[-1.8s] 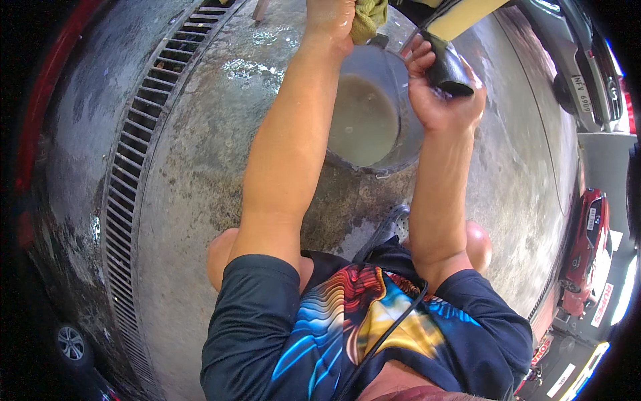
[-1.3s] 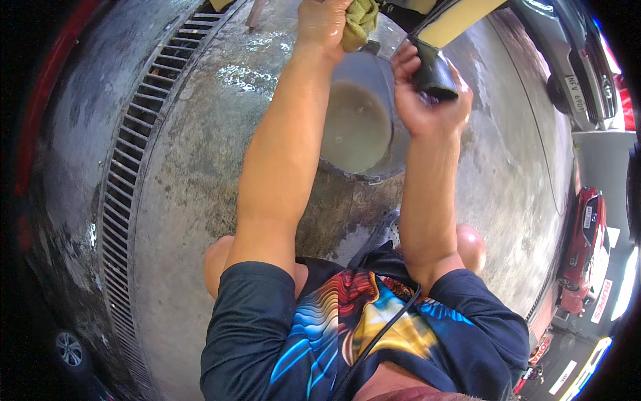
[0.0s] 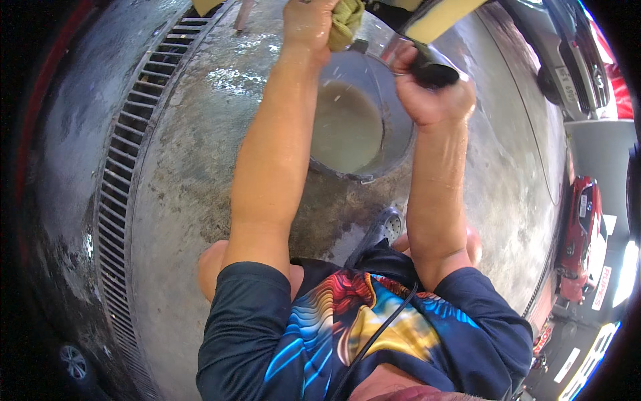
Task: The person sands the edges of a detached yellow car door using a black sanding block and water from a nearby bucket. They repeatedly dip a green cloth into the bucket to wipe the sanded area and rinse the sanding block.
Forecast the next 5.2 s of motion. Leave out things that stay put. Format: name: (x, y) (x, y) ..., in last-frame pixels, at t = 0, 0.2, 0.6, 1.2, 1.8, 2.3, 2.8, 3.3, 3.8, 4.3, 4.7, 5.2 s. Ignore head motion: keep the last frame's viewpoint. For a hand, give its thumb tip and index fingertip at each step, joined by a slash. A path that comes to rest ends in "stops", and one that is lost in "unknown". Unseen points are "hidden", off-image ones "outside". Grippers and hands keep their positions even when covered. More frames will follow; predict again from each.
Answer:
green cloth: (346, 20) (348, 22) (392, 50) (446, 96) (448, 62) (461, 94) (454, 86) (417, 71) (441, 77) (479, 111) (457, 94) (438, 80)
black sanding block: (431, 66) (421, 64) (435, 77) (459, 107) (462, 111) (469, 109) (468, 111) (470, 118) (461, 119) (461, 115) stops
left hand: outside outside outside (488, 110)/(435, 62) (496, 83)/(452, 52) (511, 111)/(450, 69) (488, 59)/(456, 54) (462, 35)/(463, 31) (466, 49)/(461, 37) (487, 85)/(448, 70) (470, 65)/(447, 42) (437, 47)/(451, 44)
right hand: (441, 52)/(422, 32) (437, 48)/(414, 28) (450, 63)/(417, 52) (477, 95)/(455, 92) (473, 95)/(456, 94) (480, 96)/(463, 92) (483, 99)/(464, 95) (489, 104)/(472, 97) (484, 103)/(469, 94) (485, 107)/(473, 95) (480, 107)/(470, 95) (476, 98)/(469, 84)

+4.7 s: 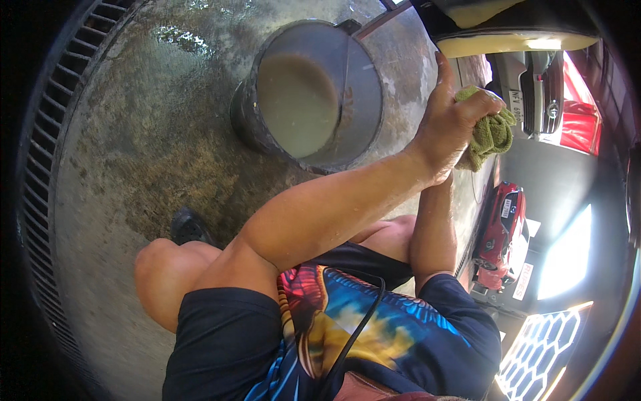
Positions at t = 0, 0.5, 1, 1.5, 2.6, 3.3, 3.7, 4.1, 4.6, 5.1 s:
green cloth: (487, 130) (483, 114) (474, 85) (340, 31) (288, 99) stops
black sanding block: (432, 121) (434, 120) (435, 119) (437, 120) (425, 120) (421, 119) (420, 120) (416, 117) (419, 121) (431, 118)
left hand: (497, 103)/(461, 60) (469, 70)/(477, 70) (425, 28)/(460, 47) outside/(334, 2) (319, 86)/(319, 79) (422, 47)/outside (436, 56)/outside (419, 85)/(416, 30) (436, 72)/(450, 23) (404, 60)/(379, 9)
right hand: (455, 121)/(446, 105) (455, 111)/(448, 96) (451, 113)/(446, 105) (456, 113)/(448, 106) (439, 108)/(436, 99) (434, 107)/(432, 98) (434, 108)/(431, 99) (429, 104)/(429, 94) (433, 108)/(431, 99) (434, 113)/(448, 99)

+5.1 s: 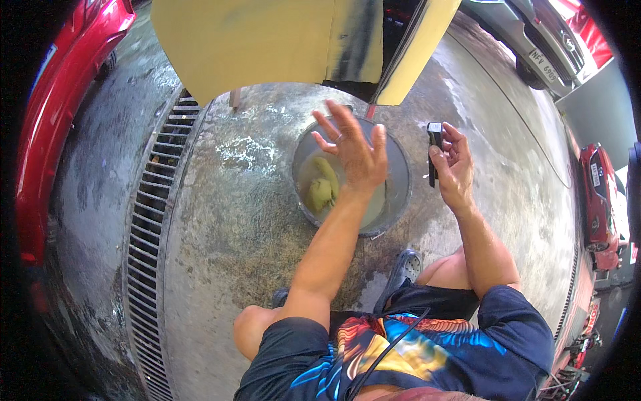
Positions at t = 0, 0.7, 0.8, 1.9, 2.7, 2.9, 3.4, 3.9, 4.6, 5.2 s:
black sanding block: (435, 152) (446, 141) (445, 141) (411, 85) (404, 107) (380, 97) (408, 106) (385, 96) (382, 97) (402, 106)
left hand: (379, 125)/(336, 101) (312, 93)/(372, 92) (313, 91)/(373, 92) (357, 69)/(376, 85) (359, 72)/(367, 87) (359, 68)/(369, 84) (361, 71)/(365, 86) (362, 70)/(377, 91) (359, 67)/(375, 86) (359, 66)/(377, 84)
right hand: (432, 148)/(443, 125) (440, 150)/(455, 123) (439, 150)/(454, 122) (414, 100)/(414, 82) (398, 110)/(394, 100) (396, 109)/(385, 97) (401, 108)/(400, 99) (396, 106)/(390, 95) stops

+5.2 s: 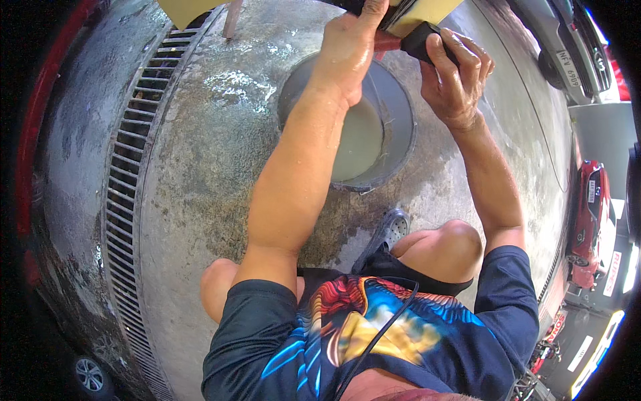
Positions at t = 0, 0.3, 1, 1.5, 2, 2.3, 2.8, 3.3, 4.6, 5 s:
black sanding block: (425, 44) (422, 42) (437, 49) (418, 35) (414, 37) (404, 33) (427, 39) (397, 28) (407, 35) (418, 36)
left hand: outside/(395, 16) outside/(395, 22) outside/(400, 14) outside/(395, 20) outside/(391, 16) outside/(389, 18) outside/(402, 21) outside/(353, 8) outside/(357, 9) outside/(347, 8)
right hand: (412, 48)/(411, 31) (414, 46)/(413, 30) (430, 59)/(436, 42) (416, 53)/(415, 40) (411, 50)/(391, 39) (412, 49)/(398, 42) (416, 51)/(402, 39) (394, 54)/(390, 37) (402, 61)/(403, 43) (403, 60)/(405, 44)

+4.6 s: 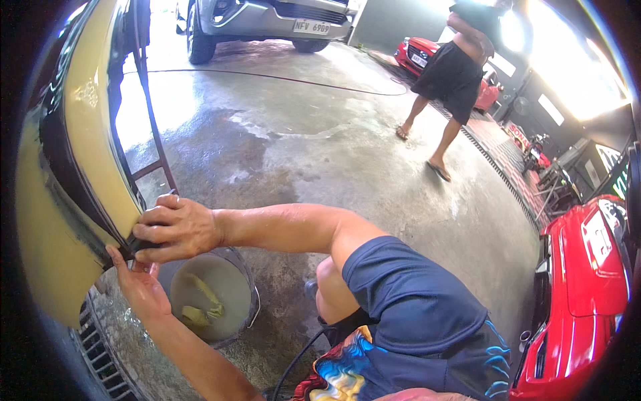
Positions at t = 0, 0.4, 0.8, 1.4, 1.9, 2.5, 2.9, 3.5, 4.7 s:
black sanding block: (143, 242) (146, 237) (148, 230) (160, 223) (141, 239) (192, 207) (203, 225) (212, 219) (213, 220)
left hand: (109, 250)/(125, 232) (109, 252)/(123, 234) (117, 239)/(135, 229) (111, 240)/(135, 228) (105, 238)/(134, 226) (101, 234)/(133, 224) (141, 256)/(104, 273) (144, 236)/(82, 272) (146, 240)/(82, 275)
right hand: (160, 253)/(144, 254) (158, 256)/(144, 256) (166, 241)/(144, 248) (166, 232)/(145, 249) (156, 235)/(136, 249) (197, 213)/(179, 221) (212, 232)/(194, 233) (217, 230)/(203, 226) (221, 229)/(202, 225)

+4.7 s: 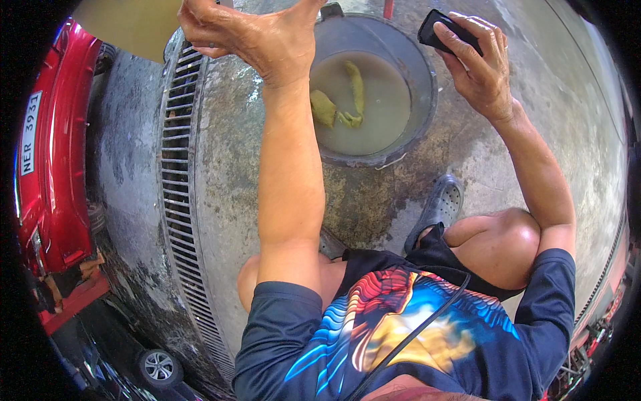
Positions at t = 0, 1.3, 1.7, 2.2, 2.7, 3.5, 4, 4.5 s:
green cloth: (335, 104) (335, 104) (335, 104) (358, 107) (386, 65) outside hidden outside
black sanding block: (447, 34) (440, 42) (403, 37) (377, 56) (368, 66) (356, 79) stops
left hand: outside outside/(182, 4) (349, 77)/(338, 68) (352, 127)/(345, 121) (372, 68)/(364, 51) outside unknown
right hand: (443, 51)/(433, 26) (439, 57)/(425, 36) (403, 56)/(400, 18) (381, 72)/(372, 40) (358, 114)/(346, 97) (363, 91)/(355, 67) (363, 94)/(355, 71) (365, 96)/(356, 76)

